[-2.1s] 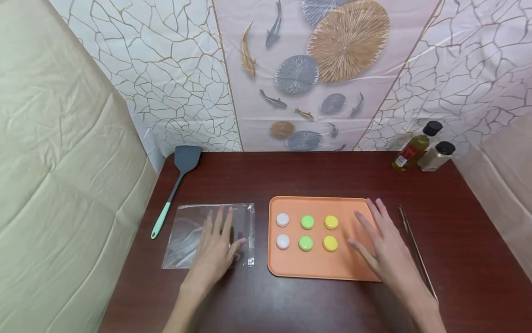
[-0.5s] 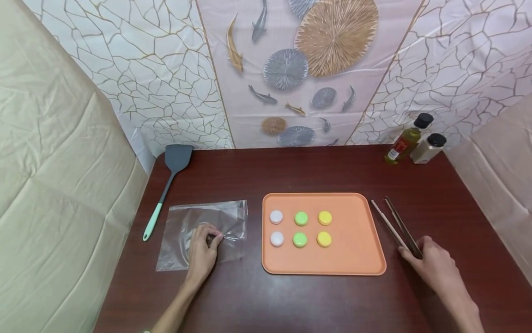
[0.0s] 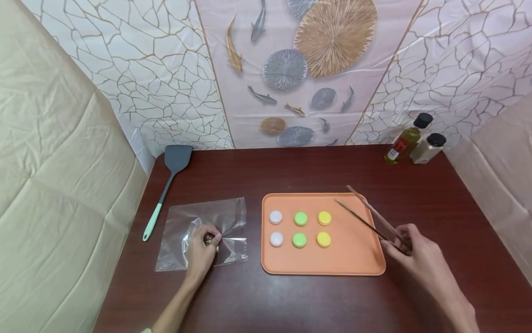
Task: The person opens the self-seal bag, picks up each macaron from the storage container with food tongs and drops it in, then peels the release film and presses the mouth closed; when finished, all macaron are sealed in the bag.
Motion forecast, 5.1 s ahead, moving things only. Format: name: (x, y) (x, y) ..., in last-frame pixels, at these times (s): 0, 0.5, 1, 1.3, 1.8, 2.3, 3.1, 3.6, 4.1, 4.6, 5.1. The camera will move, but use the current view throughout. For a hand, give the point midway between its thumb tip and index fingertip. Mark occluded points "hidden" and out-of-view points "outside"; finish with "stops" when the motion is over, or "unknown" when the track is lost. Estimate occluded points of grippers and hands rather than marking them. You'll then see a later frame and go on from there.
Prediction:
metal food tongs: (375, 221) (326, 231) (312, 230) (309, 229) (321, 229) (362, 235) (320, 237) (282, 232) (249, 230) (236, 230) (243, 230)
yellow macaron: (324, 218) (324, 218) (324, 218) (324, 218) (324, 218) (324, 218) (278, 224) (245, 221) (213, 221) (206, 223) (199, 224)
right hand: (393, 238) (344, 244) (330, 239) (326, 238) (343, 240) (378, 247) (337, 244) (301, 238) (269, 237) (254, 232) (261, 233)

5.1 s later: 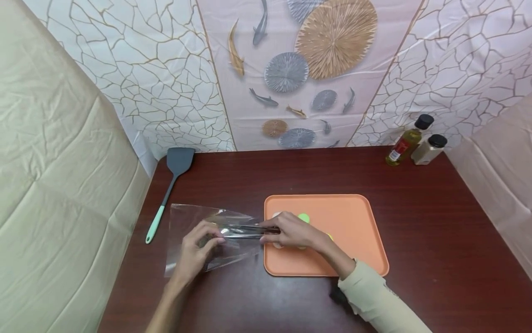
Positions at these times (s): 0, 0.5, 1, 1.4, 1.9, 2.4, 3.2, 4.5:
metal food tongs: (245, 231) (236, 231) (234, 231) (234, 231) (288, 234) (367, 253) (369, 255) (271, 233)
yellow macaron: (329, 237) (329, 237) (329, 237) (329, 237) (329, 237) (329, 237) (327, 237) (237, 228)
right hand: (263, 234) (250, 232) (248, 234) (249, 231) (306, 240) (382, 260) (385, 262) (290, 238)

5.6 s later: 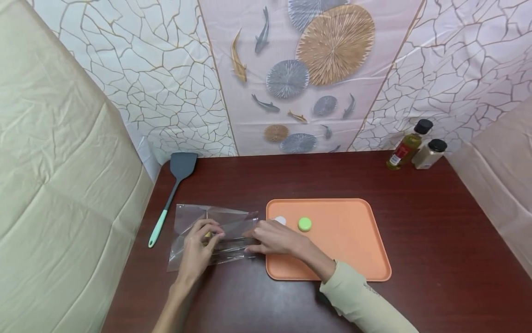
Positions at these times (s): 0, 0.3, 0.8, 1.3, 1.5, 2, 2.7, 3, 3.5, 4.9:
metal food tongs: (236, 244) (237, 245) (294, 239) (352, 236) (353, 236) (344, 236) (288, 239) (268, 235) (252, 235) (344, 251)
green macaron: (305, 224) (305, 224) (305, 224) (305, 224) (305, 224) (304, 225) (250, 233) (236, 231) (221, 231) (221, 233)
right hand: (253, 246) (254, 247) (311, 241) (369, 243) (370, 244) (358, 242) (307, 245) (287, 237) (277, 239) (359, 256)

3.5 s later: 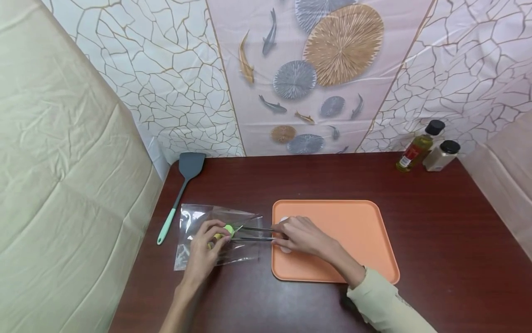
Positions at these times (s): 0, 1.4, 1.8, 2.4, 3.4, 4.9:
metal food tongs: (258, 235) (350, 253) (352, 255) (336, 253) (258, 250) (319, 231)
green macaron: (310, 246) (310, 246) (310, 246) (294, 244) (225, 250) (222, 251)
right hand: (283, 240) (366, 258) (365, 260) (351, 260) (282, 254) (337, 237)

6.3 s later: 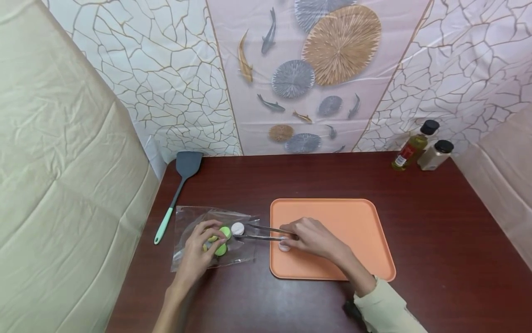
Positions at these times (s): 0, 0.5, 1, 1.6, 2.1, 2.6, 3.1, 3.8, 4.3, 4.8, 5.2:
metal food tongs: (268, 233) (279, 233) (328, 242) (325, 254) (306, 247) (270, 253) (285, 251) (421, 244) (417, 253) (424, 257) (424, 257)
white macaron: (284, 246) (284, 246) (284, 246) (285, 244) (266, 238) (234, 246) stops
left hand: (232, 239) (232, 237) (231, 239) (231, 240) (232, 241) (232, 241) (233, 240) (238, 233) (250, 206) (256, 213) (255, 211)
right hand: (289, 241) (301, 241) (343, 249) (339, 256) (321, 250) (294, 255) (306, 254) (426, 247) (416, 257) (270, 285) (243, 260)

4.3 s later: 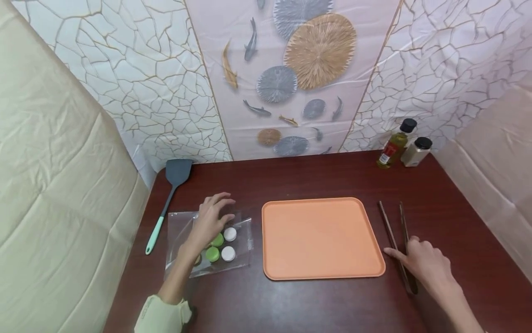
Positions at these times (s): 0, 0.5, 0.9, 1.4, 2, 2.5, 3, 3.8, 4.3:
clear self-seal bag: (209, 243) (209, 243) (210, 244) (213, 247) (235, 274) (266, 283) (277, 287) (271, 281) (267, 282)
yellow macaron: hidden hidden hidden (209, 248) (234, 273) (252, 291) (259, 301) (253, 307) hidden
yellow macaron: (197, 260) (198, 261) (199, 262) (200, 264) (238, 291) (270, 293) (268, 302) (264, 318) (261, 317)
green macaron: (217, 240) (217, 240) (217, 240) (220, 243) (243, 268) hidden hidden hidden hidden
green macaron: (213, 254) (213, 254) (213, 254) (216, 258) (249, 282) (278, 290) (277, 297) (274, 310) (271, 309)
white macaron: (230, 234) (230, 234) (230, 234) (232, 239) (246, 259) (263, 276) (276, 285) (274, 292) hidden
white macaron: (229, 253) (229, 253) (229, 253) (230, 254) (258, 273) (285, 284) (291, 292) (286, 283) hidden
left hand: (240, 209) (247, 216) (246, 214) (242, 213) (238, 230) (245, 251) (251, 268) (254, 265) (250, 261)
right hand: (402, 250) (262, 286) (235, 263) (234, 267) (280, 290) (316, 285) (337, 284) (314, 265) (250, 260)

